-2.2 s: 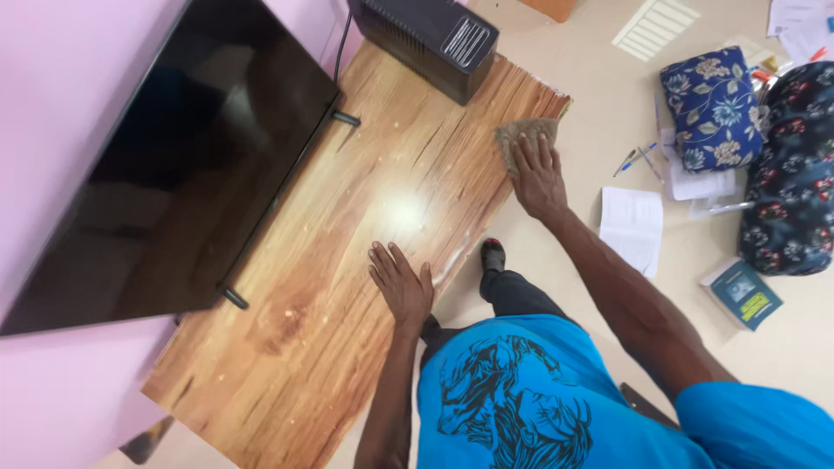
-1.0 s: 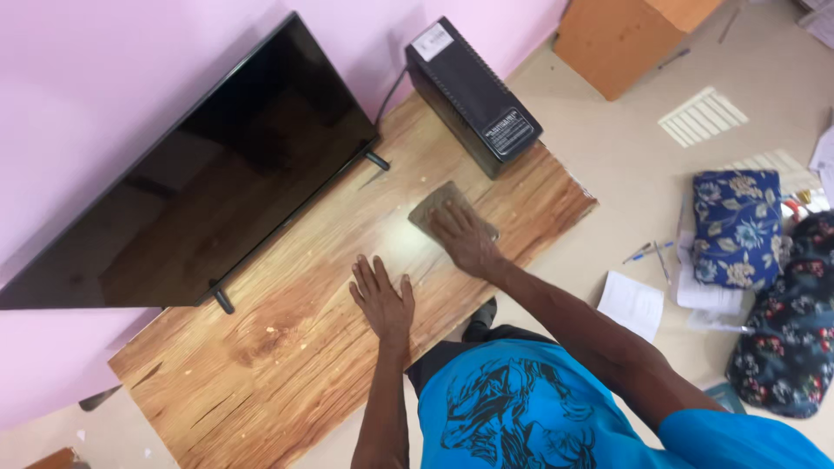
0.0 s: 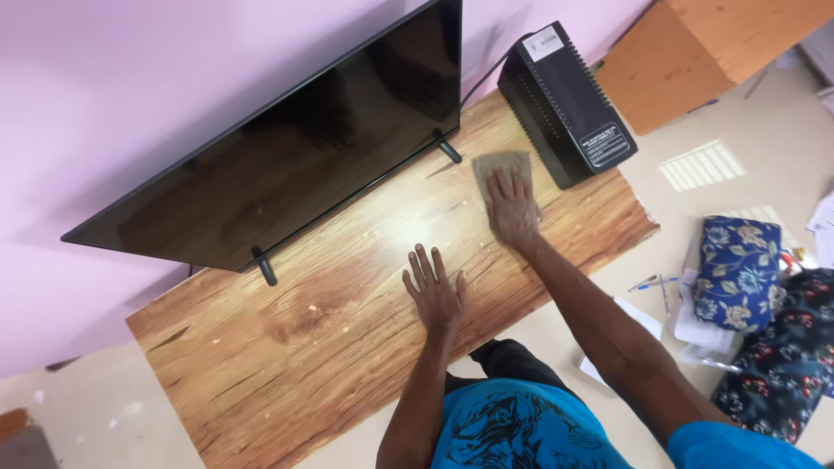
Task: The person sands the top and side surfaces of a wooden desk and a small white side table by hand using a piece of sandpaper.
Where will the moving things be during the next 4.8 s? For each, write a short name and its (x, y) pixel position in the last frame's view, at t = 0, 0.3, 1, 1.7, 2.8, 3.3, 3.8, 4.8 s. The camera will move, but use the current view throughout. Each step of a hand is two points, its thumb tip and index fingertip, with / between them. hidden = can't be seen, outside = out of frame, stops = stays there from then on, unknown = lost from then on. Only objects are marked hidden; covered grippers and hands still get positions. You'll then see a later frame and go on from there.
folded brown sanding cloth: (504, 180) (500, 270) (377, 368) (446, 328) (348, 431) (372, 411) (314, 450) (397, 391)
left hand: (462, 274)/(433, 250) (459, 283)/(443, 257) (308, 388)/(288, 364) (301, 417)/(258, 406) (312, 468)/(291, 431) outside/(257, 465) outside/(263, 453) outside/(257, 454)
right hand: (488, 204)/(490, 175) (480, 295)/(486, 264) (374, 410)/(359, 374) (446, 362)/(432, 333) (365, 457)/(333, 439) (385, 438)/(359, 415) outside/(298, 459) (406, 418)/(383, 395)

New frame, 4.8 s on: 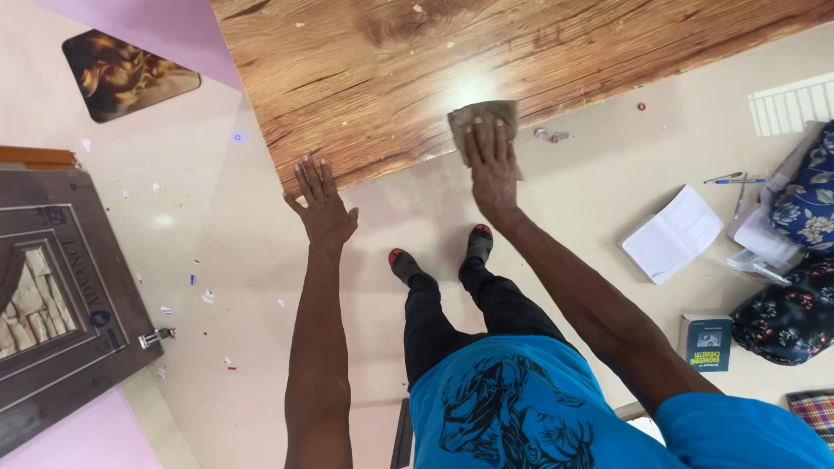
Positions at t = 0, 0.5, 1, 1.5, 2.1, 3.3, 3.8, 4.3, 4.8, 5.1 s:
folded brown sanding cloth: (483, 130) (441, 151) (372, 159) (368, 161) (275, 152) (287, 142) (279, 149) (266, 132) (290, 113) (305, 117)
left hand: (357, 210)/(320, 162) (359, 213)/(317, 163) (347, 212)/(322, 162) (340, 212)/(318, 158) (271, 186)/(245, 165) (286, 161)/(278, 135) (277, 155)/(269, 132) (259, 126)/(259, 113) (287, 138)/(283, 112) (298, 141)/(292, 115)
right hand: (480, 167)/(470, 127) (445, 185)/(424, 155) (385, 190)/(355, 166) (381, 190)/(350, 169) (283, 198)/(267, 164) (275, 175)/(279, 141) (272, 172)/(272, 144) (273, 154)/(269, 141) (289, 139)/(290, 132) (306, 147)/(309, 143)

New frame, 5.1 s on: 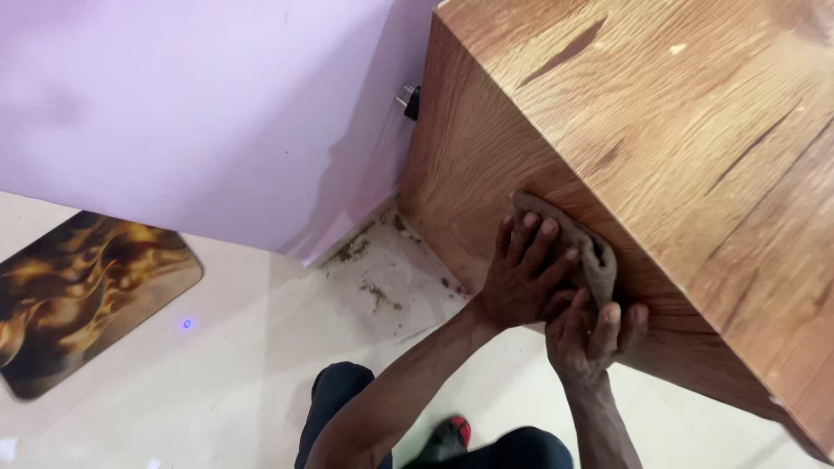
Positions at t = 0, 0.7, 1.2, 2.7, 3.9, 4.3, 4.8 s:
folded brown sanding cloth: (571, 245) (559, 237) (538, 125) (421, 226) (424, 202) (429, 235) (538, 267)
left hand: (580, 294)/(577, 247) (548, 275)/(545, 233) (540, 189)/(526, 126) (447, 243)/(429, 218) (457, 230)/(428, 201) (465, 268)/(441, 235) (559, 375)/(513, 298)
right hand: (571, 299)/(584, 290) (552, 290)/(568, 268) (547, 210)/(561, 165) (446, 273)/(431, 242) (446, 248)/(435, 224) (443, 271)/(433, 249) (552, 311)/(557, 291)

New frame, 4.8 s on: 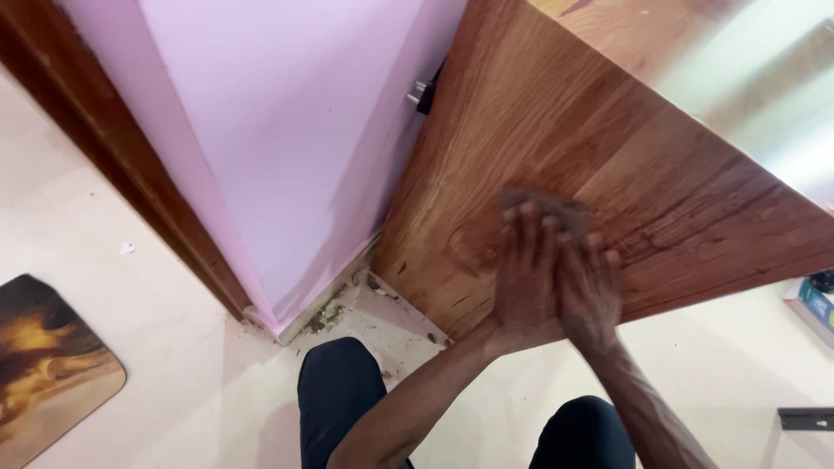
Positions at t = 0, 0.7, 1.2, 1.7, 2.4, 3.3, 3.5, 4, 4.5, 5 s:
folded brown sanding cloth: (545, 215) (624, 261) (718, 280) (601, 327) (533, 353) (502, 313) (500, 290) (482, 262) (410, 227) (396, 251)
left hand: (595, 305)/(539, 229) (623, 310)/(629, 267) (708, 324)/(752, 308) (573, 351)/(600, 337) (525, 354)/(520, 351) (492, 313)/(479, 307) (496, 297)/(472, 285) (490, 279)/(463, 255) (417, 239)/(398, 223) (404, 256)/(388, 249)
right hand: (559, 269)/(560, 245) (606, 316)/(619, 292) (656, 316)/(726, 319) (607, 355)/(631, 352) (530, 360)/(532, 354) (512, 341)/(509, 331) (514, 321)/(508, 310) (499, 299)/(492, 284) (432, 257)/(422, 252) (419, 270)/(413, 269)

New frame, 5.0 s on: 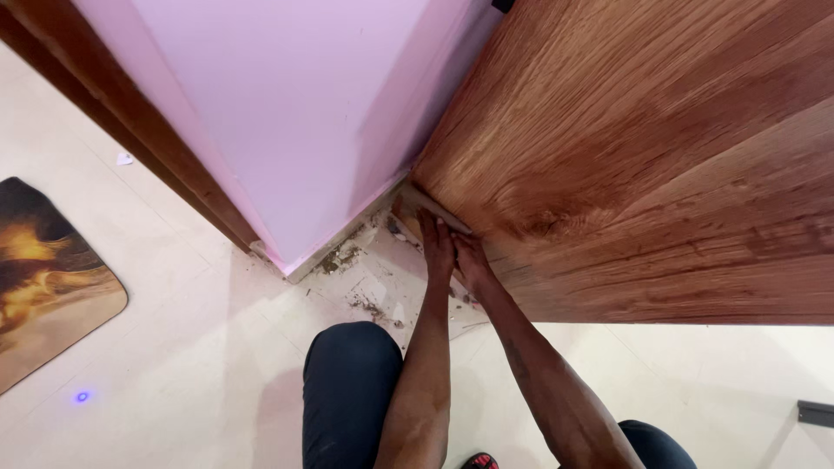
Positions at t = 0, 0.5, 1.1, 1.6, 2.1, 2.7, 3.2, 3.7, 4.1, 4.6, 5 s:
folded brown sanding cloth: (431, 208) (458, 266) (525, 336) (626, 345) outside (619, 276) outside outside (537, 140) (498, 253) (597, 273)
left hand: (440, 216)/(423, 205) (466, 263)/(448, 246) (534, 344)/(531, 343) (624, 352)/(609, 357) outside (646, 357)/(627, 293) outside (829, 64)/outside (570, 207)/(527, 151) (536, 305)/(497, 257) (623, 328)/(577, 272)
right hand: (454, 233)/(447, 231) (472, 287)/(463, 287) (542, 353)/(530, 350) (651, 366)/(635, 357) outside (622, 309)/(627, 282) outside outside (535, 172)/(534, 143) (497, 269)/(497, 263) (593, 302)/(599, 284)

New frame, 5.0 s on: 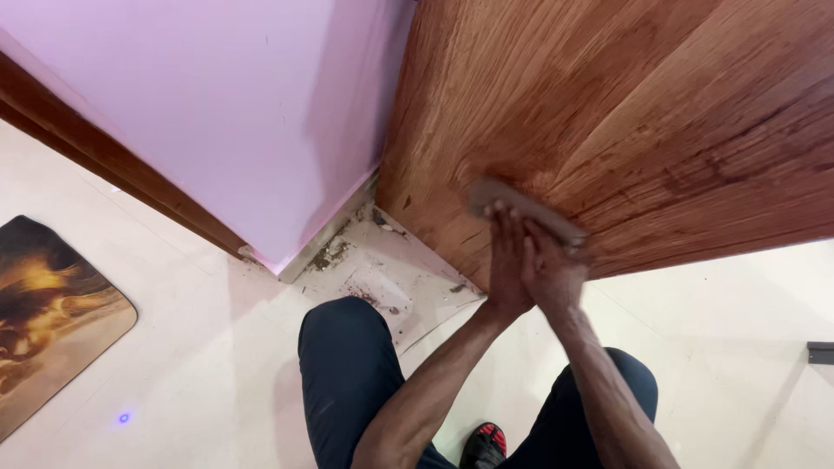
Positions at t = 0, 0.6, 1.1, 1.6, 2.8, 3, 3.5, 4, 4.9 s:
folded brown sanding cloth: (528, 212) (548, 248) (601, 248) (554, 269) (504, 287) (504, 275) (503, 196) (428, 149) (440, 233)
left hand: (559, 256)/(508, 214) (554, 290)/(543, 253) (595, 296)/(590, 253) (549, 309)/(554, 275) (508, 295)/(504, 282) (504, 281)/(498, 269) (501, 217)/(487, 191) (434, 164)/(412, 143) (452, 232)/(448, 219)
right hand: (528, 239)/(531, 222) (545, 274)/(554, 255) (602, 279)/(611, 261) (561, 288)/(565, 278) (514, 295)/(512, 295) (515, 291)/(505, 286) (531, 247)/(513, 225) (450, 193)/(444, 173) (455, 254)/(448, 250)

